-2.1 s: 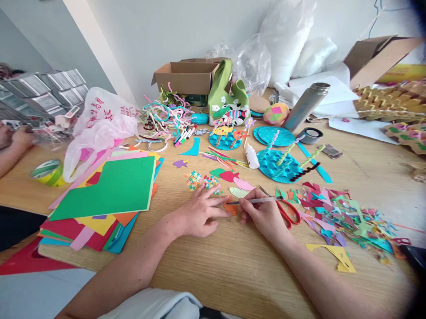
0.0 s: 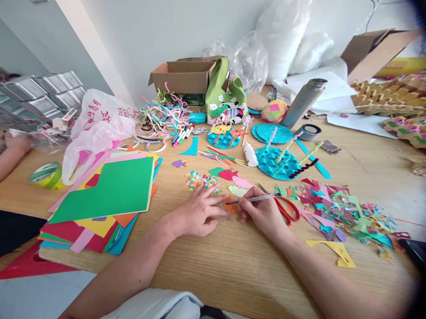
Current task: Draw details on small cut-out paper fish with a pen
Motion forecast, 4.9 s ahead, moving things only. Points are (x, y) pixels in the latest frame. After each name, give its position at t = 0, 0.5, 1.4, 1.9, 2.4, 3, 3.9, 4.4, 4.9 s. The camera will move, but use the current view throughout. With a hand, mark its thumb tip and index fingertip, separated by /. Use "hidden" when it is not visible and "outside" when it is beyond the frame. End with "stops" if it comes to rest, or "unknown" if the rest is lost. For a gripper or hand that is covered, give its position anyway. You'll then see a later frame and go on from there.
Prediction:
grey pen with black tip: (252, 199) (252, 200) (253, 200) (253, 200) (253, 200) (262, 198) (268, 197) (257, 197) (260, 195)
right hand: (235, 196)/(244, 204) (234, 197)/(244, 203) (234, 197)/(245, 203) (234, 199)/(245, 203) (235, 200)/(244, 203) (246, 195)/(255, 200) (249, 189)/(253, 193) (243, 195)/(249, 200) (244, 193)/(252, 199)

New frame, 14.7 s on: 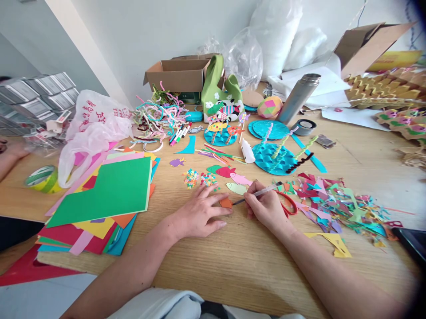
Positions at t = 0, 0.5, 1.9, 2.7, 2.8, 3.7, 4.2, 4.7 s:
grey pen with black tip: (258, 193) (257, 193) (257, 194) (260, 194) (264, 196) (246, 204) stops
left hand: (225, 224)/(232, 213) (224, 224)/(232, 214) (225, 225)/(232, 215) (224, 224)/(232, 214) (225, 225)/(232, 215) (218, 215)/(220, 210) (211, 206)/(214, 206) (216, 210)/(216, 211)
right hand: (243, 195)/(248, 199) (243, 195)/(249, 198) (243, 196)/(251, 200) (244, 195)/(252, 200) (248, 190)/(256, 199) (235, 199)/(227, 201) (236, 203)/(229, 207) (237, 201)/(230, 204)

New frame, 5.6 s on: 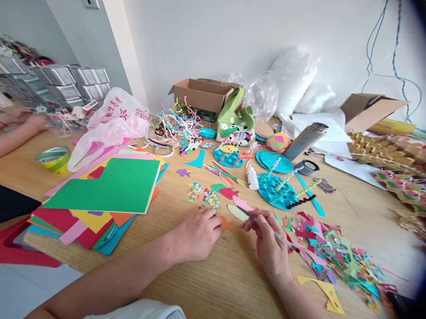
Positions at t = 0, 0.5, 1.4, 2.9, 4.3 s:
grey pen with black tip: (266, 229) (261, 232) (256, 231) (250, 234) (248, 234)
left hand: (216, 236)/(219, 233) (217, 240)/(218, 238) (211, 242)/(215, 241) (214, 247)/(220, 231) (216, 244)/(222, 231)
right hand: (258, 215)/(250, 215) (245, 219)/(249, 223) (241, 219)/(244, 224) (235, 223)/(241, 232) (233, 223)/(240, 233)

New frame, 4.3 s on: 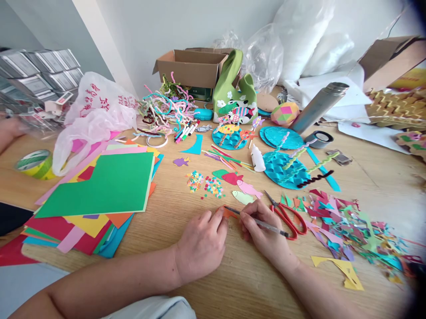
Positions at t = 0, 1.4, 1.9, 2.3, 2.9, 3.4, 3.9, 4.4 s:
right hand: (239, 211)/(247, 221) (242, 208)/(243, 210) (239, 211)/(245, 215) (237, 211)/(245, 219) stops

